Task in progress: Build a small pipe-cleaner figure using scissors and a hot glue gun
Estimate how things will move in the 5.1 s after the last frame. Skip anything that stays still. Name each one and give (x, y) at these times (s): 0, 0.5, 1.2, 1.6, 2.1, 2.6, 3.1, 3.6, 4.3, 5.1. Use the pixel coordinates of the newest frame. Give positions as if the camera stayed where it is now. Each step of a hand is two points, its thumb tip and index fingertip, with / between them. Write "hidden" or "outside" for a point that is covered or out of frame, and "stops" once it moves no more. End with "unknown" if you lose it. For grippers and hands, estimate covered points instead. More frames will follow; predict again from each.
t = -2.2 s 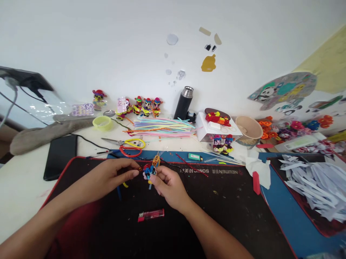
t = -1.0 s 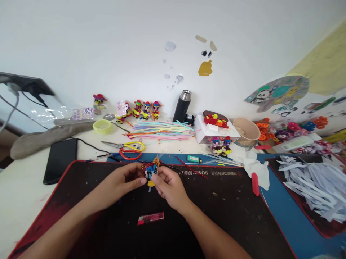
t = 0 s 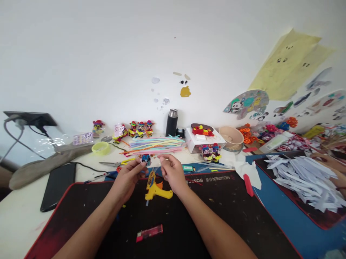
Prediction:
small blue and red pipe-cleaner figure head: (146, 159) (147, 164) (150, 167) (152, 168) stops
left hand: (147, 162)/(144, 164) (148, 168)/(146, 168) (152, 171)/(149, 172) (153, 172)/(151, 173) (154, 172)/(152, 172) (155, 173)/(152, 174) (155, 174)/(152, 174) (155, 175)/(152, 174) stops
right hand: (160, 157)/(157, 159) (161, 162)/(159, 164) (158, 164)/(157, 165) (157, 166)/(157, 167) stops

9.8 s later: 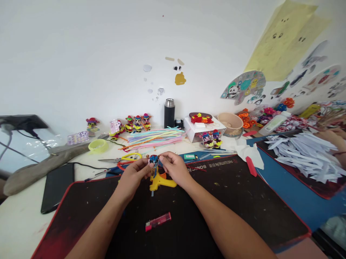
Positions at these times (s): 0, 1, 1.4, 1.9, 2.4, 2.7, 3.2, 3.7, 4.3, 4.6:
left hand: (156, 165)/(153, 166) (154, 163)/(151, 164) (146, 155)/(144, 149) (145, 156)/(146, 153) (146, 156)/(147, 153) (146, 156)/(147, 153) (146, 156)/(147, 153) (147, 156)/(147, 152) (152, 159)/(151, 165) (153, 161)/(151, 165)
right hand: (158, 156)/(158, 159) (151, 165)/(155, 168) (153, 162)/(157, 167) (152, 162)/(157, 167) stops

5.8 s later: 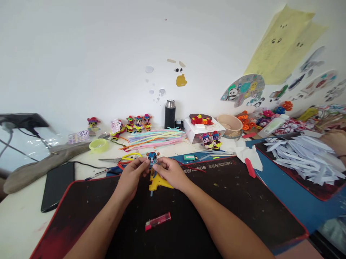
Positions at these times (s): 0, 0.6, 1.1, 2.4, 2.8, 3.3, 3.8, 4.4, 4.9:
small blue and red pipe-cleaner figure head: (152, 157) (153, 157) (154, 158) (169, 151) (173, 151) stops
left hand: (152, 159)/(148, 166) (154, 161)/(149, 166) (154, 160)/(150, 166) (144, 156)/(147, 162) (146, 157)/(149, 162) (149, 158)/(151, 161) (150, 159)/(152, 162) (151, 160)/(152, 164) (153, 161)/(153, 165)
right hand: (151, 166)/(154, 167) (154, 161)/(156, 165) (154, 161)/(157, 164) (171, 153)/(176, 159) (176, 152)/(180, 158) (175, 151)/(175, 155) (175, 149)/(173, 150) stops

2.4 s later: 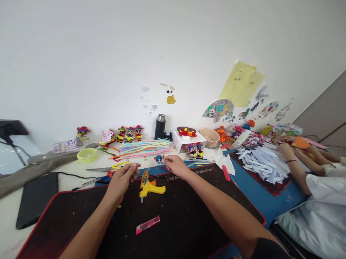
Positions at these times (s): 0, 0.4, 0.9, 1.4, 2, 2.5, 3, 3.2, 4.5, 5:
left hand: (138, 163)/(139, 170) (140, 163)/(141, 170) (142, 165)/(142, 169) (143, 166)/(143, 170) (144, 166)/(144, 171) (145, 168)/(145, 173) (147, 171)/(146, 175) (148, 172)/(148, 176) (149, 175)/(149, 177) (150, 176)/(150, 177)
right hand: (161, 161)/(165, 166) (166, 160)/(169, 166) (164, 159)/(164, 163) (164, 158)/(162, 159) (165, 160)/(164, 161) (163, 160)/(164, 160) (168, 155)/(169, 156) (166, 157)/(167, 158) (161, 162)/(163, 159) (165, 156)/(166, 156)

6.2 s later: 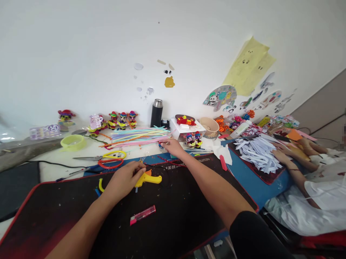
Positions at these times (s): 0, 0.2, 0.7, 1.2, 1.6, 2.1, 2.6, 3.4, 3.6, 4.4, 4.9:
small blue and red pipe-cleaner figure head: (161, 145) (161, 144) (162, 146) (162, 146) (163, 145) (157, 147) (157, 147) (157, 147) (157, 147) (157, 146) (148, 152)
yellow hot glue gun: (145, 178) (145, 178) (145, 178) (145, 178) (145, 178) (145, 178) (149, 176) (156, 182) stops
left hand: (145, 168)/(146, 169) (145, 168)/(145, 169) (145, 168)/(145, 170) (145, 168)/(145, 170) (123, 152)/(124, 152) (119, 149)/(120, 150) (123, 151)/(124, 152) (126, 152)/(127, 154) (127, 153)/(127, 154) (133, 156)/(133, 157) (137, 155)/(135, 149)
right hand: (161, 143)/(160, 143) (162, 144)/(160, 143) (164, 144)/(164, 144) (164, 144)/(164, 144) (166, 140)/(165, 142) (146, 190)/(149, 174) (153, 184)/(155, 176) (162, 187)/(164, 180) (164, 171)/(165, 171) (159, 150)/(160, 148) (150, 154)/(151, 158)

